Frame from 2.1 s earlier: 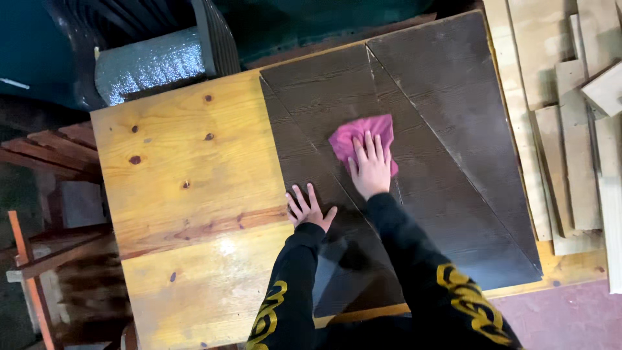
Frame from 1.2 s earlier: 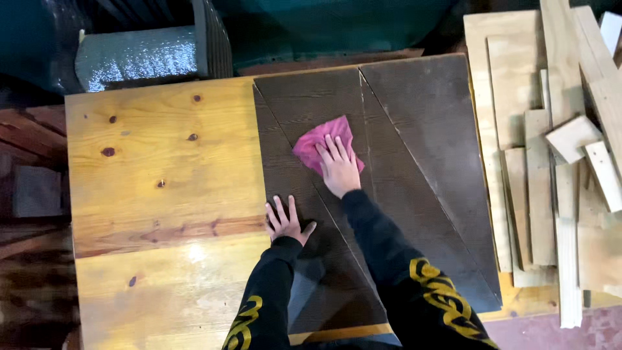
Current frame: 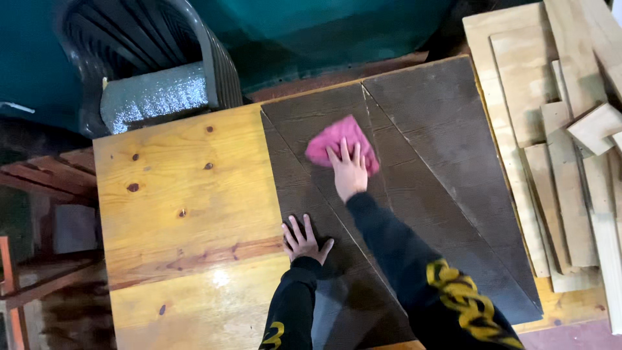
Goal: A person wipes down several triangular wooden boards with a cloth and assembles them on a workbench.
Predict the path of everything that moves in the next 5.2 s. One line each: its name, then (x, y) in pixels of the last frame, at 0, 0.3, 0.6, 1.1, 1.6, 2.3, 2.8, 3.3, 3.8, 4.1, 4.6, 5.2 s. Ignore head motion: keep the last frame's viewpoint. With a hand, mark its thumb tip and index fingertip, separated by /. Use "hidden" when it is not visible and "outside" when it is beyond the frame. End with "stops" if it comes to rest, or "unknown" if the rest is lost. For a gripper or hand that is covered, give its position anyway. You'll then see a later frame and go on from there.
pink cloth: (342, 147) (353, 135) (340, 116) (342, 115) (333, 117) (331, 116) (309, 117) (297, 123) (294, 116) (310, 126) (317, 135) (324, 151)
right hand: (338, 167)/(330, 149) (347, 151)/(339, 133) (338, 134)/(327, 118) (338, 130)/(329, 115) (331, 134)/(321, 119) (325, 131)/(318, 115) (306, 127)/(302, 117) (286, 131)/(279, 123) (289, 126)/(272, 118) (300, 134)/(289, 123) (305, 145)/(303, 131) (307, 159)/(304, 143)

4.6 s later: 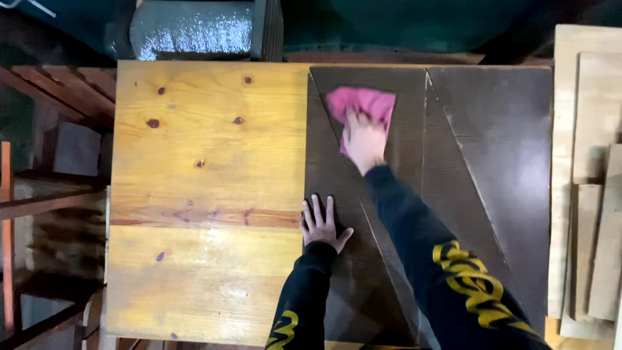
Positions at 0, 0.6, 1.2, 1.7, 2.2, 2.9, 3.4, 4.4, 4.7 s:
pink cloth: (362, 116) (370, 136) (372, 149) (377, 167) (382, 178) (385, 181) (371, 285) outside outside
left hand: (352, 232)/(329, 198) (352, 230)/(330, 196) (350, 229)/(328, 194) (349, 230)/(328, 195) (350, 232)/(329, 198) (351, 231)/(330, 197) (337, 240)/(354, 241) (518, 325)/(485, 302) (582, 322)/(547, 299)
right hand: (346, 123)/(348, 108) (346, 140)/(346, 121) (347, 155)/(344, 137) (351, 172)/(350, 154) (357, 181)/(357, 165) (361, 181)/(365, 164) (355, 287)/(378, 259) outside/(534, 343) outside

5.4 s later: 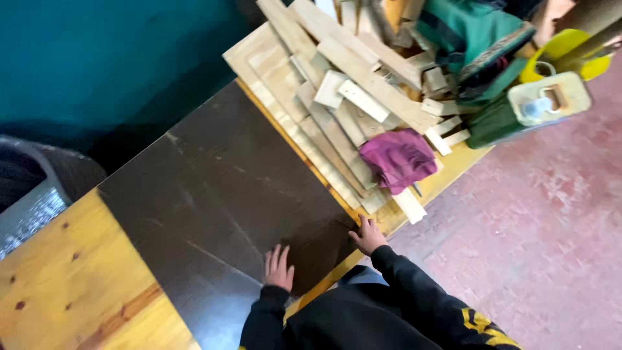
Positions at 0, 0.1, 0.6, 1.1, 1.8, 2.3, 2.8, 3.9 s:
dark brown triangular board: (255, 149) (255, 149) (253, 143) (250, 142) (236, 115) (242, 158) (234, 171) (55, 292)
left hand: (294, 264)/(290, 242) (288, 284)/(275, 261) (295, 293)/(281, 271) (287, 211)/(289, 207) (269, 199)/(254, 203) (236, 264)/(204, 265) (271, 328)/(219, 311) outside
right hand: (348, 231)/(358, 213) (341, 230)/(355, 210) (333, 219)/(356, 221) (334, 195)/(342, 212) (314, 220)/(310, 216) (270, 193)/(271, 184) (304, 196)/(309, 208) (65, 320)/(91, 309)

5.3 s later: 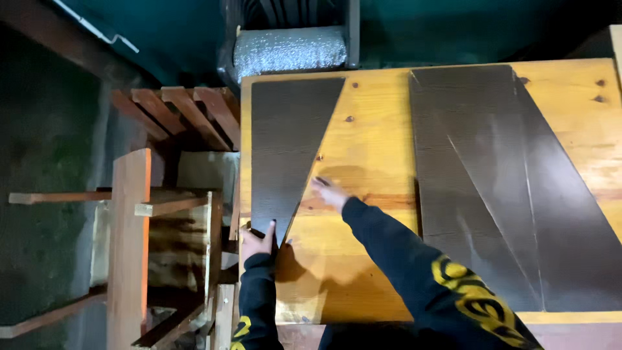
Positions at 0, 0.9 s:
left hand: (272, 224)/(248, 228) (305, 241)/(271, 228)
right hand: (316, 182)/(317, 176) (530, 285)/(520, 286)

